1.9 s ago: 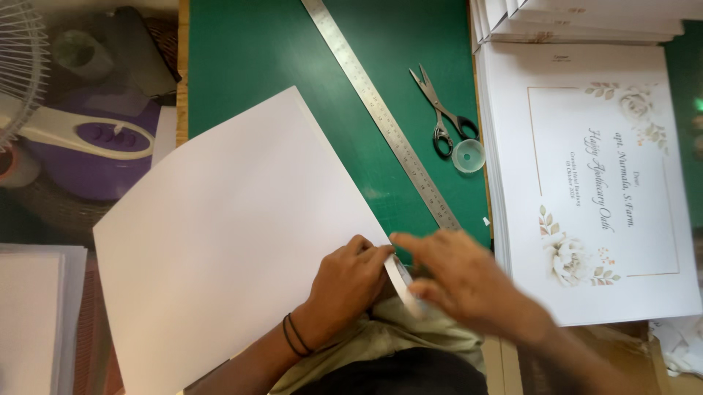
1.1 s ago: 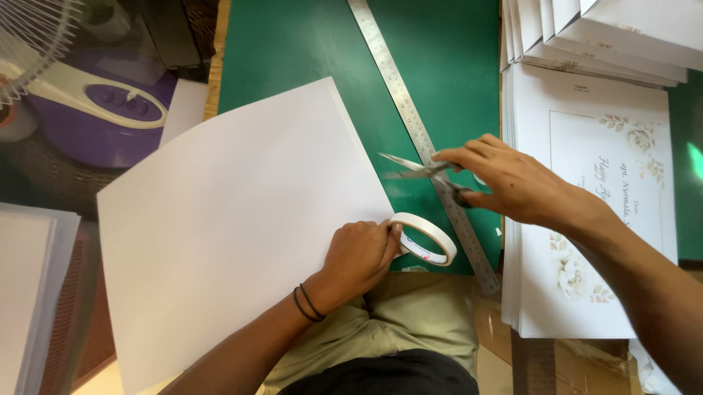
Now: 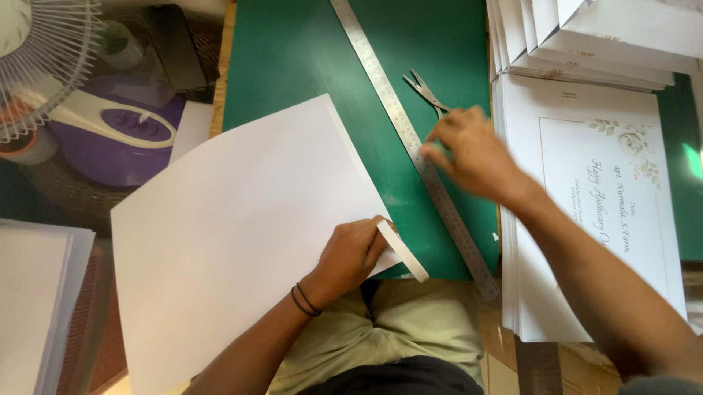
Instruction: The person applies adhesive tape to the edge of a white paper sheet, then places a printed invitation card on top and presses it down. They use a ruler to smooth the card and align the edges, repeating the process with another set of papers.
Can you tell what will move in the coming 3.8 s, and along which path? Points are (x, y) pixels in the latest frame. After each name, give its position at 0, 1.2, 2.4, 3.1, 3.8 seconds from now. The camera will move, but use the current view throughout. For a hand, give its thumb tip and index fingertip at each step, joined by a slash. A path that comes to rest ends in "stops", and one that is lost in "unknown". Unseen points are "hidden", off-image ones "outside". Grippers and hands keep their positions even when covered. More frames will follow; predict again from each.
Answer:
white tape roll: (402, 250) (386, 268) (411, 292) (415, 281) (417, 267)
white floral-printed invitation sheet: (247, 241) (249, 227) (249, 227) (249, 227) (243, 231)
white floral-printed invitation sheet: hidden (321, 122) (332, 176) (344, 173) (344, 160)
left hand: (389, 233)/(392, 228) (370, 222)/(379, 231) (314, 80)/(307, 79) (334, 119)/(334, 100) (396, 247)/(402, 235)
right hand: (420, 152)/(428, 141) (396, 305)/(386, 296) (410, 286)/(406, 274) (409, 278)/(404, 262) (432, 247)/(428, 217)

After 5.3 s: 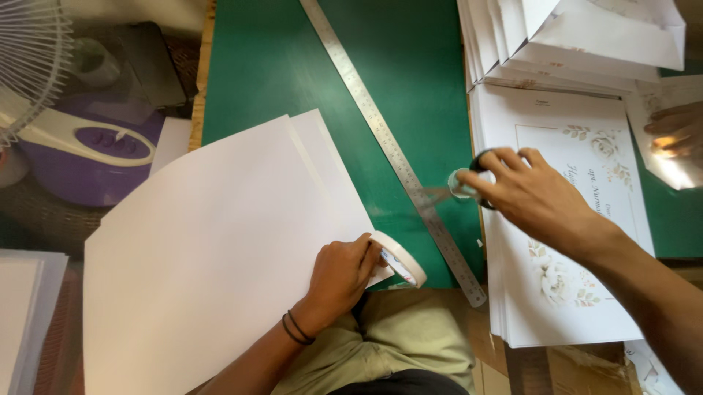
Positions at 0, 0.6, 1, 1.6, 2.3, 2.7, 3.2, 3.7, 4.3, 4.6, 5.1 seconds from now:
black-handled scissors: (459, 189) (438, 111) stops
white tape roll: (398, 259) (380, 296) (432, 125) (445, 115) stops
long steel ruler: (386, 137) (386, 137) (386, 137) (401, 135) (413, 92) stops
white floral-printed invitation sheet: (225, 258) (222, 258) (224, 255) (223, 199) (246, 246) (345, 253) (400, 342) (413, 364) (392, 361) (338, 252) (350, 233)
white floral-printed invitation sheet: (330, 181) (338, 184) (338, 184) (338, 184) (386, 238) (368, 25) hidden hidden hidden hidden hidden
left hand: (380, 243)/(376, 254) (363, 279)/(374, 266) (373, 297)/(347, 219) (168, 251)/(180, 230) (143, 330)/(145, 313) (203, 249)/(173, 199) (211, 332)/(126, 303) (200, 356)/(110, 342) outside/(44, 294) (192, 106)/(210, 135) (248, 109)/(249, 109)
right hand: (493, 201)/(459, 176) (409, 259)/(399, 244) (420, 169)/(416, 145) (391, 215)/(383, 195) (342, 293)/(319, 293) (464, 232)/(448, 211) (599, 278)/(591, 229) (677, 322)/(651, 267) outside/(702, 252) (370, 77)/(382, 85) (312, 97)/(310, 95)

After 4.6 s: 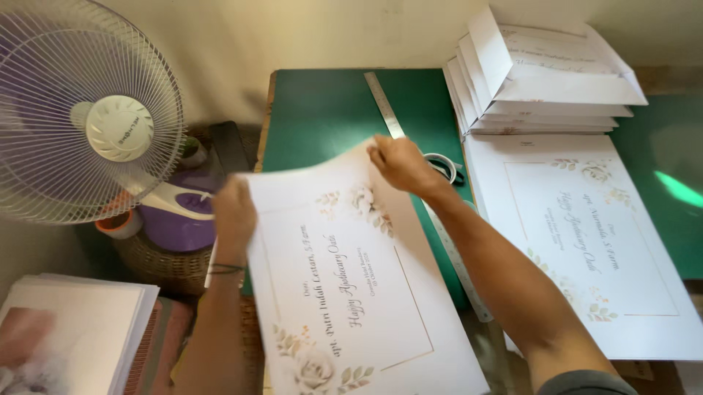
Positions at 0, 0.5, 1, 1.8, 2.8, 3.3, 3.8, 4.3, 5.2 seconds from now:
white floral-printed invitation sheet: (351, 285) (363, 273) (356, 268) (361, 272) (361, 263) stops
left hand: (243, 175)/(253, 195) (281, 175)/(281, 176) (299, 182)/(297, 179) (284, 208)/(268, 190) (301, 210)/(272, 192) stops
right hand: (367, 146)/(377, 151) (327, 165)/(326, 164) (313, 181)/(306, 175) (375, 182)/(376, 184) (271, 170)/(272, 167) (272, 175)/(275, 169) (271, 175)/(278, 176) (280, 176)/(278, 177) (274, 184)/(275, 181)

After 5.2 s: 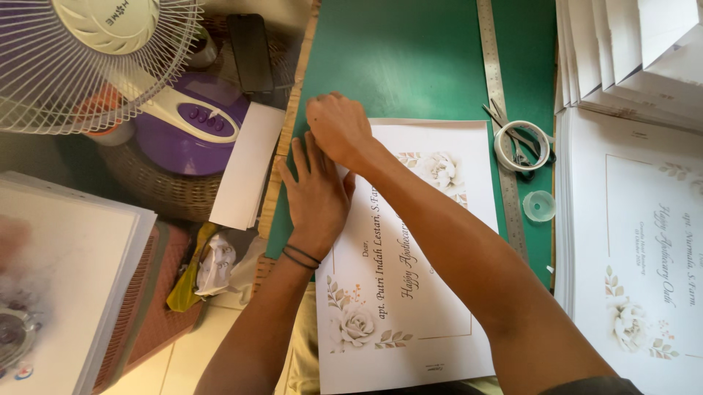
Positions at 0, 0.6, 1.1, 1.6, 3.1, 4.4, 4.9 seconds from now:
right hand: (317, 125)/(319, 122) (317, 124)/(318, 122) (327, 119)/(327, 120) (314, 117)/(315, 111) (323, 121)/(330, 122) (588, 174)/(574, 165) unknown

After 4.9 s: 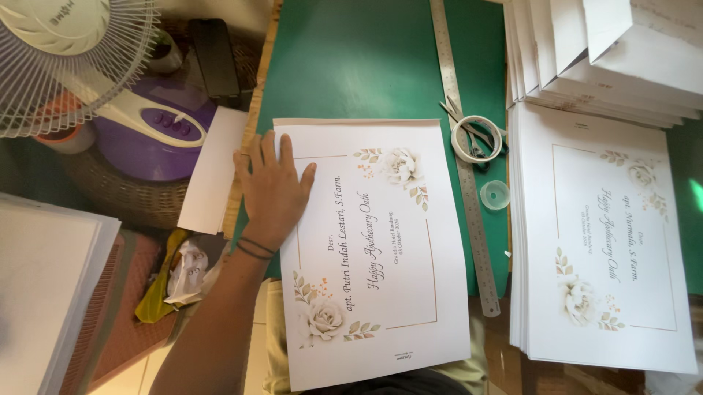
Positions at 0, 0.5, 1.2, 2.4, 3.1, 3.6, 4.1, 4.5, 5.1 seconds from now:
white floral-printed invitation sheet: (371, 244) (366, 244) (362, 237) (360, 240) (363, 248) (334, 221) (344, 240) (354, 237) (362, 228)
left hand: (312, 168)/(282, 137) (307, 165)/(280, 137) (299, 157)/(280, 134) (373, 311)/(369, 246) (396, 358)/(409, 320) (263, 164)/(258, 138) (264, 165)/(260, 149) (277, 160)/(270, 143) (315, 120)/(307, 120)

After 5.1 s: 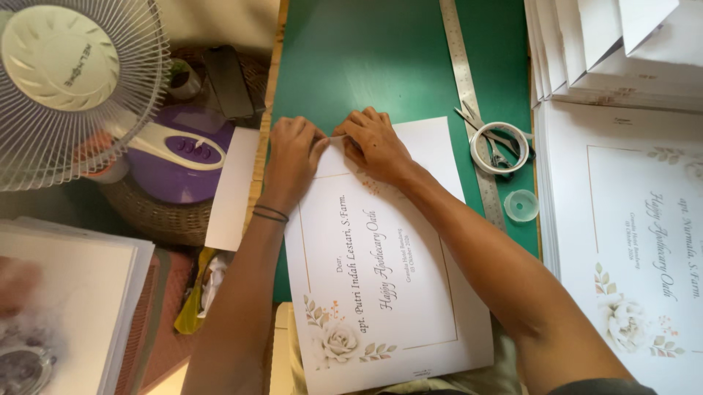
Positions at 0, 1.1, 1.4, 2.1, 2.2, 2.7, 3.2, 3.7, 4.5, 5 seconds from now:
left hand: (329, 143)/(322, 142) (300, 189)/(277, 164) (310, 190)/(282, 163) (318, 189)/(284, 162) (319, 189)/(285, 162) (319, 188)/(281, 158) (319, 188)/(284, 160) stops
right hand: (349, 144)/(337, 137) (312, 170)/(290, 155) (280, 138)/(280, 134) (283, 125)/(286, 118) (278, 134)/(288, 125) (283, 142)/(282, 137) (278, 137)/(287, 137) (289, 139)/(279, 135) (338, 171)/(337, 165) (619, 176)/(623, 169)

